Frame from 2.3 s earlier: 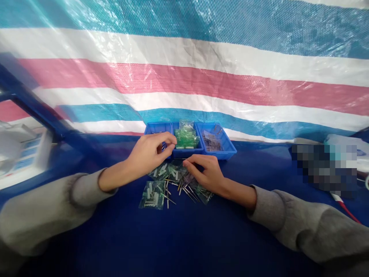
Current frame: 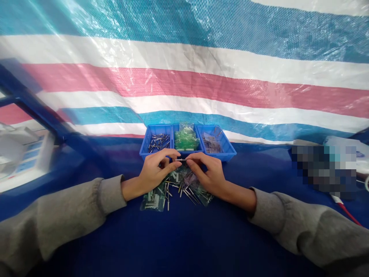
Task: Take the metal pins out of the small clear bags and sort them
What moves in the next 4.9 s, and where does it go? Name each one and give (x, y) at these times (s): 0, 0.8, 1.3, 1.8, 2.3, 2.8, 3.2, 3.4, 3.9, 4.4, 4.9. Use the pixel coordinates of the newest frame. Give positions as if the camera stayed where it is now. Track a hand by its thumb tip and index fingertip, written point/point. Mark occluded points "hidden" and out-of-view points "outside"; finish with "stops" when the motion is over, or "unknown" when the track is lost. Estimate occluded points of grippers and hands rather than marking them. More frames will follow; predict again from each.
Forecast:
left hand: (181, 163)/(179, 156) (182, 164)/(180, 160) (183, 166)/(182, 164) (182, 167)/(183, 164) (182, 166)/(183, 164) (180, 162)/(181, 161) (183, 165)/(181, 164) (183, 165)/(182, 164) (181, 164)/(183, 162) stops
right hand: (189, 161)/(185, 162) (188, 162)/(186, 165) (188, 162)/(186, 167) (187, 163)/(186, 168) (188, 163)/(186, 167) (187, 165)/(185, 167) (189, 163)/(185, 167) (188, 164)/(187, 170) (187, 165)/(190, 176) (187, 162)/(195, 176) (189, 161)/(194, 176)

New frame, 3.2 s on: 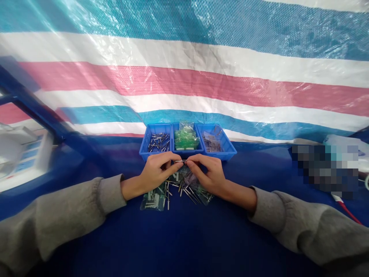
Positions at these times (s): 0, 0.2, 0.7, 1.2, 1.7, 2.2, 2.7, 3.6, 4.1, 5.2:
right hand: (189, 163)/(186, 166) (189, 163)/(187, 169) (187, 164)/(191, 176) (187, 162)/(195, 175) (189, 161)/(195, 176) (189, 163)/(186, 166) (187, 168)/(187, 175) (186, 169)/(189, 180) (186, 171)/(192, 184) (190, 163)/(191, 175)

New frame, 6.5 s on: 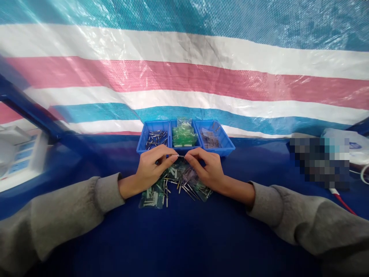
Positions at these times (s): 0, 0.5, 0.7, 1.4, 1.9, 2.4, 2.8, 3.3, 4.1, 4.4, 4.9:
left hand: (177, 157)/(177, 158) (169, 155)/(175, 151) (164, 154)/(174, 152) (170, 155)/(179, 152) (174, 160)/(180, 153) (177, 159)/(174, 164) (178, 161)/(176, 161) (164, 154)/(175, 151) (174, 160)/(177, 149) (178, 165)/(180, 156) (177, 166)/(175, 163)
right hand: (187, 157)/(185, 161) (186, 158)/(187, 167) (187, 157)/(187, 168) (188, 157)/(187, 167) (183, 164)/(180, 161) (189, 158)/(187, 160) (188, 157)/(185, 159) (186, 160)/(184, 163) (186, 159)/(184, 161) (183, 164)/(178, 160) (188, 161)/(185, 163)

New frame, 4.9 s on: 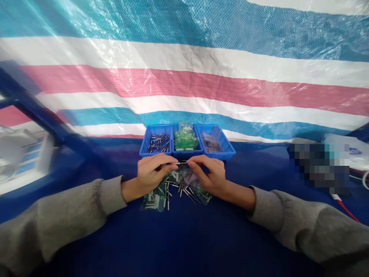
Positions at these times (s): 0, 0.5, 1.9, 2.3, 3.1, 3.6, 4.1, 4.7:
small clear greenish bag of pins: (153, 200) (153, 200) (181, 161) (184, 156) (182, 158) (180, 159) stops
left hand: (180, 168)/(177, 166) (160, 127)/(159, 119) (183, 153)/(172, 159) (182, 161)/(180, 156) (179, 161)/(170, 170) (179, 160)/(171, 169) (180, 166)/(174, 172) (179, 163)/(176, 166)
right hand: (191, 164)/(187, 166) (189, 164)/(187, 170) (197, 157)/(189, 166) (188, 160)/(196, 168) (189, 161)/(193, 169) (187, 162)/(192, 171) (189, 163)/(195, 173) (187, 165)/(193, 176)

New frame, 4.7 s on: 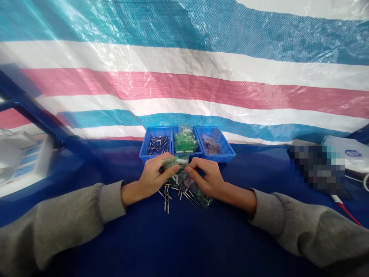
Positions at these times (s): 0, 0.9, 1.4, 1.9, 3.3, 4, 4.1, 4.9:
left hand: (179, 166)/(176, 169) (180, 165)/(174, 171) (182, 167)/(181, 165) (183, 168)/(179, 169) (181, 167)/(172, 174) (180, 165)/(176, 174) (181, 164)/(181, 166) (174, 161)/(178, 157)
right hand: (187, 168)/(193, 178) (188, 166)/(190, 168) (187, 166)/(194, 175) (188, 165)/(188, 167) (188, 165)/(184, 165) stops

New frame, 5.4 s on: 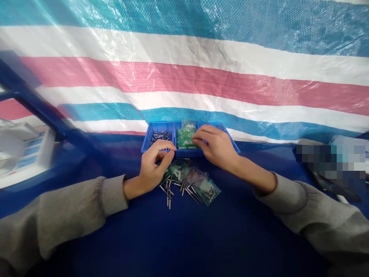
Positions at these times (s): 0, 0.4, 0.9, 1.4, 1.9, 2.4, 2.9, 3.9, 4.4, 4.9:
small clear greenish bag of pins: (179, 170) (179, 170) (179, 171) (185, 157) (188, 152) (187, 151) (188, 153) (189, 151) stops
left hand: (173, 153)/(175, 150) (172, 154)/(176, 151) (173, 153)/(176, 151) (186, 162)/(183, 159) (184, 159)/(177, 164) (185, 159)/(180, 161) (187, 161)/(176, 166) (186, 161)/(181, 160) (186, 161)/(176, 167) (184, 159)/(183, 154)
right hand: (195, 139)/(191, 144) (196, 145)/(192, 149) (193, 173)/(189, 176) (197, 152)/(194, 155) (189, 157)/(192, 162) (190, 155)/(194, 164) (192, 156)/(193, 161) (194, 154)/(201, 166) stops

